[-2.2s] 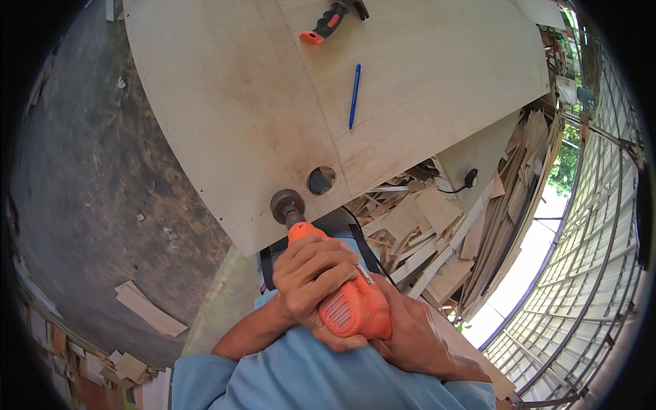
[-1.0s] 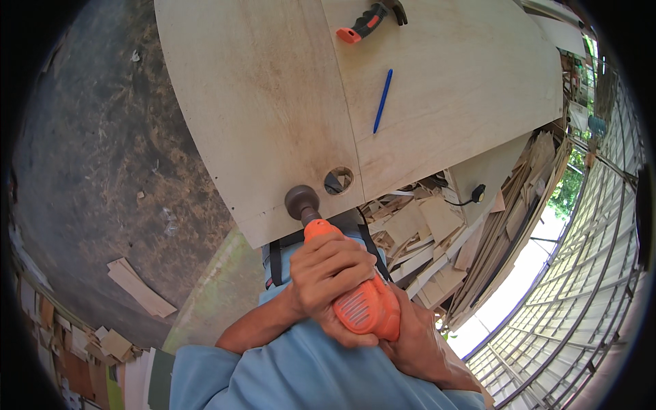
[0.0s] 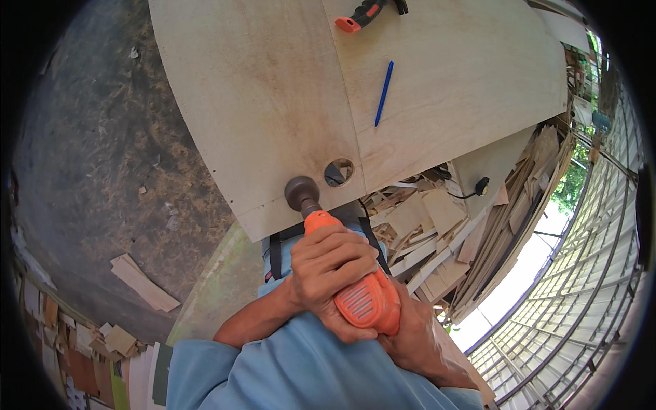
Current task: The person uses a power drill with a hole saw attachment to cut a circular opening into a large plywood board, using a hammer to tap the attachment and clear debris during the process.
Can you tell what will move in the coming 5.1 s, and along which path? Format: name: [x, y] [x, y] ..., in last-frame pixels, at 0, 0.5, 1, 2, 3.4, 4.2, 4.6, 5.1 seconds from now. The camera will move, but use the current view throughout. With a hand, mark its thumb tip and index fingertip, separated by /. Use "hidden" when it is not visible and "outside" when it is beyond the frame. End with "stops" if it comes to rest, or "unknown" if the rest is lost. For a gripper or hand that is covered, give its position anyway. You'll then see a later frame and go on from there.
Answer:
left hand: [380, 323]/[371, 261] [377, 324]/[368, 260] [380, 315]/[370, 255] [382, 316]/[368, 254] [387, 314]/[371, 256] [391, 313]/[374, 254] stops
right hand: [365, 325]/[383, 273] [365, 322]/[383, 271] [369, 323]/[384, 269] [370, 317]/[382, 269] [375, 313]/[385, 266] stops

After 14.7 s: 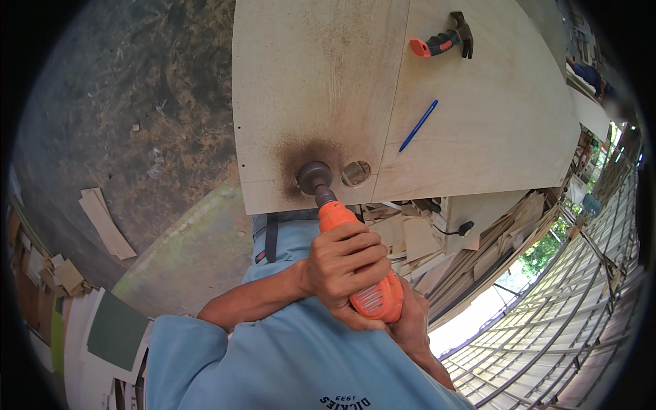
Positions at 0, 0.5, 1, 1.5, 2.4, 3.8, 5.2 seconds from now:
left hand: [386, 318]/[381, 263] [372, 311]/[374, 254] [384, 307]/[380, 250] [392, 306]/[385, 252] stops
right hand: [365, 311]/[384, 271] [364, 307]/[379, 262] [372, 305]/[386, 259] [376, 304]/[389, 260] [375, 307]/[390, 262] [377, 303]/[390, 259] [379, 303]/[391, 257]

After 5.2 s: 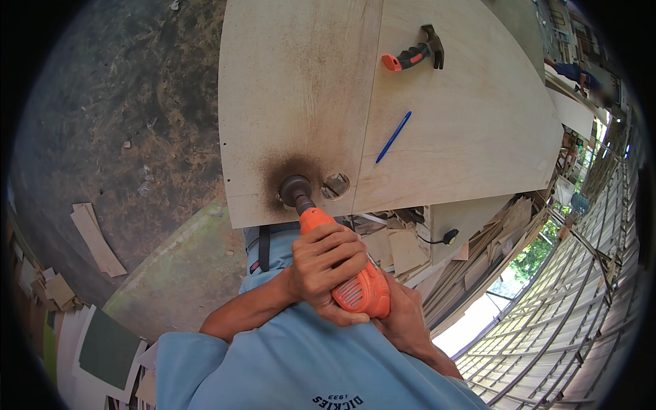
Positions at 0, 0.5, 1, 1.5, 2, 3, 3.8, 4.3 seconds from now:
orange power drill with hole saw: [337, 253] [337, 254] [337, 254] [337, 253] [337, 253] [359, 264] [425, 250] [401, 204]
right hand: [363, 311]/[373, 265] [363, 312]/[372, 267] [362, 311]/[372, 265] [362, 310]/[373, 265] [369, 307]/[376, 261] [384, 318]/[389, 275] [409, 277]/[401, 253] [379, 209]/[365, 187]

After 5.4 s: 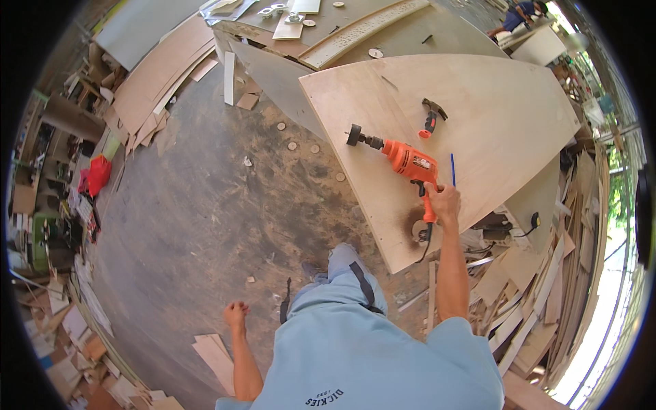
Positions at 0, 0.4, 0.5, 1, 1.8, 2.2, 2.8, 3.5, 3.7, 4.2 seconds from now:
claw hammer with black and orange handle: [432, 118] [432, 118] [432, 118] [432, 118] [432, 118] [435, 121] [424, 126] [438, 166] [418, 175] [394, 167]
long metal nail: [390, 82] [390, 82] [390, 82] [393, 89] [362, 77] [376, 102] [374, 127] hidden hidden hidden
left hand: [240, 298]/[244, 301] [266, 200]/[269, 203] [260, 187]/[263, 191] [241, 122]/[243, 125] [355, 86]/[361, 84] [367, 111]/[367, 112] [364, 131]/[368, 128] [361, 146]/[360, 144] [359, 146]/[358, 143] [355, 144]/[353, 142]
right hand: [427, 187]/[434, 193] [437, 179]/[446, 186] [432, 160]/[438, 166] [397, 97]/[401, 95] [365, 97]/[365, 92] [423, 122]/[428, 129] [419, 132]/[422, 136] [425, 171]/[419, 178] [404, 183]/[398, 189] [385, 175]/[384, 184]

